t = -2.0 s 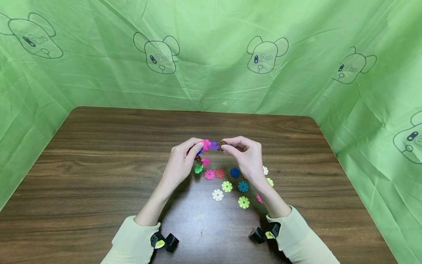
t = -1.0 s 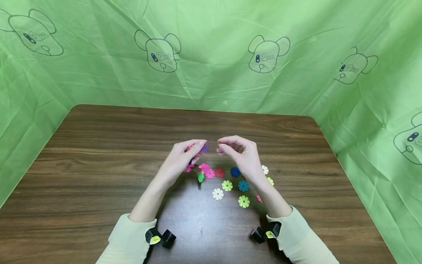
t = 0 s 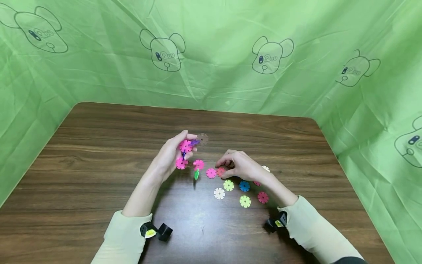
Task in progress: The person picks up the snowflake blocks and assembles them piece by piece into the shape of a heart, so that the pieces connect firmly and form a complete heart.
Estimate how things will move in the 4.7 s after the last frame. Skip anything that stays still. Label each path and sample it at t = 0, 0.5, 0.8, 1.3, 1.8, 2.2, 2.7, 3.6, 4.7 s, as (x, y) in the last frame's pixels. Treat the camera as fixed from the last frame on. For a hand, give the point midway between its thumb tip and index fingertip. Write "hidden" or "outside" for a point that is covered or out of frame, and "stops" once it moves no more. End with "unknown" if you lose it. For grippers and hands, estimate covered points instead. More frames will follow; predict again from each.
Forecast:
multicolored snowflake block chain: (187, 152) (187, 152) (188, 153) (190, 154) (193, 156) (192, 159) (195, 161) (190, 157) (184, 156)
red snowflake block: (221, 172) (222, 170) (223, 162) (224, 144) (221, 144) (221, 144) (222, 146) (215, 140) (208, 138)
left hand: (191, 135) (193, 137) (194, 137) (197, 140) (203, 146) (205, 148) (205, 154) (202, 145) (197, 142)
right hand: (217, 173) (219, 173) (220, 164) (223, 142) (221, 142) (221, 144) (220, 148) (220, 145) (207, 177)

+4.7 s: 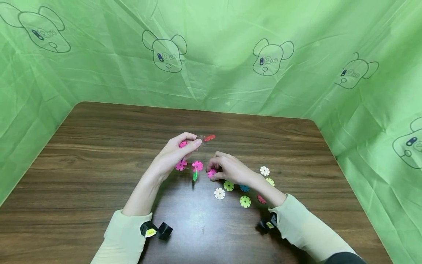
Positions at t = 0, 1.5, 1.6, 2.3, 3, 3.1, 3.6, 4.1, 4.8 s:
multicolored snowflake block chain: (185, 156) (197, 156) (197, 156) (199, 155) (201, 158) (201, 162) (201, 162) (200, 162) (196, 159)
red snowflake block: (210, 138) (218, 146) (217, 146) (218, 147) (219, 148) (218, 149) (214, 151) (212, 146) hidden
pink snowflake block: (212, 173) (232, 142) (232, 142) (229, 145) (227, 146) (227, 146) (222, 149) (219, 146) (214, 141)
left hand: (198, 142) (208, 147) (208, 147) (210, 149) (210, 150) (210, 149) (212, 147) (214, 149) (209, 145)
right hand: (207, 177) (231, 140) (231, 140) (228, 143) (227, 143) (226, 142) (223, 145) (225, 147) (236, 167)

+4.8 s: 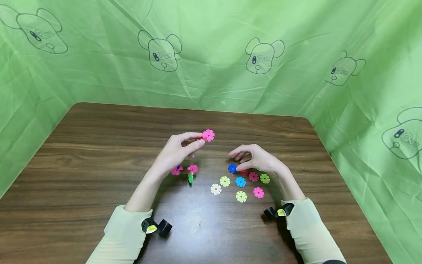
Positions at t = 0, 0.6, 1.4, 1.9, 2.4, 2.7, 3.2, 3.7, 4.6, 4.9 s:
multicolored snowflake block chain: (191, 154) (191, 154) (193, 155) (194, 156) (197, 155) (198, 154) (198, 151) stops
pink snowflake block: (208, 135) (208, 135) (210, 135) (212, 138) (216, 143) stops
dark blue snowflake block: (233, 169) (232, 168) (232, 155) (232, 143) (231, 141) (229, 144) (228, 146) (227, 144) stops
left hand: (203, 140) (203, 140) (204, 141) (206, 143) (209, 147) stops
right hand: (232, 163) (230, 169) (230, 155) (232, 144) (229, 142) (227, 143) (226, 145) (224, 142) stops

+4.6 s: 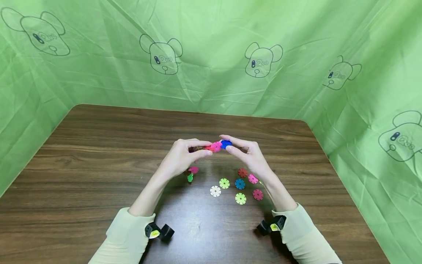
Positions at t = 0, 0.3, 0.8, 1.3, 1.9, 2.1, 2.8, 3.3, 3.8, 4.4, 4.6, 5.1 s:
dark blue snowflake block: (226, 144) (226, 144) (225, 145) (225, 145) (225, 144) (227, 145) (228, 143) (225, 138) stops
right hand: (223, 142) (223, 142) (222, 142) (222, 142) (222, 141) (222, 141) (225, 139) (232, 143) (240, 160) (241, 171) stops

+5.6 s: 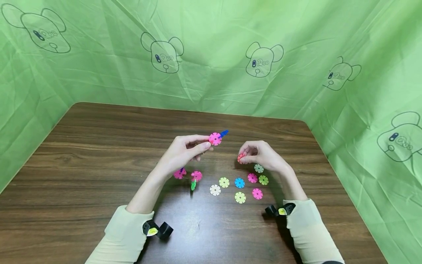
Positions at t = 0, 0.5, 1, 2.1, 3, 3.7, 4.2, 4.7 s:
multicolored snowflake block chain: (198, 149) (199, 151) (203, 151) (202, 151) (204, 152) (201, 161) (202, 165) (207, 152)
red snowflake block: (209, 144) (211, 146) (213, 148) (211, 148) (213, 147) (216, 151) (218, 154) (225, 147)
pink snowflake block: (215, 139) (217, 141) (221, 146) (219, 147) (220, 144) (222, 149) (225, 153) (234, 146)
dark blue snowflake block: (224, 133) (226, 136) (230, 143) (228, 145) (229, 141) (229, 146) (236, 146) (242, 146)
red snowflake block: (241, 157) (242, 143) (244, 138) (237, 140) (236, 137) hidden hidden hidden
left hand: (210, 143) (211, 146) (216, 151) (215, 151) (214, 148) (214, 150) (216, 150) (207, 134)
right hand: (239, 160) (241, 142) (244, 136) (237, 140) (236, 135) (222, 153) (220, 155) (228, 147)

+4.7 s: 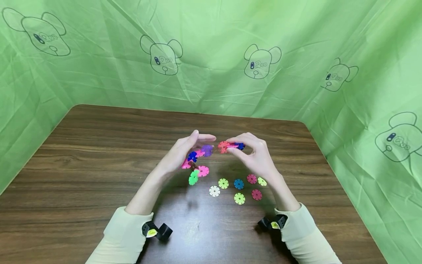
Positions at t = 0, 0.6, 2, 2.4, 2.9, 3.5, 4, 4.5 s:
multicolored snowflake block chain: (205, 153) (215, 139) (202, 152) (199, 155) stops
red snowflake block: (224, 147) (229, 139) (214, 156) (208, 161) stops
pink snowflake block: (233, 146) hidden (220, 157) (214, 162) stops
dark blue snowflake block: (241, 147) (245, 142) (225, 161) (219, 165) stops
left hand: (206, 134) (203, 135) (203, 138) stops
right hand: (227, 147) (232, 140) (221, 158) (217, 162) (237, 157) (259, 167) (258, 169) (258, 165)

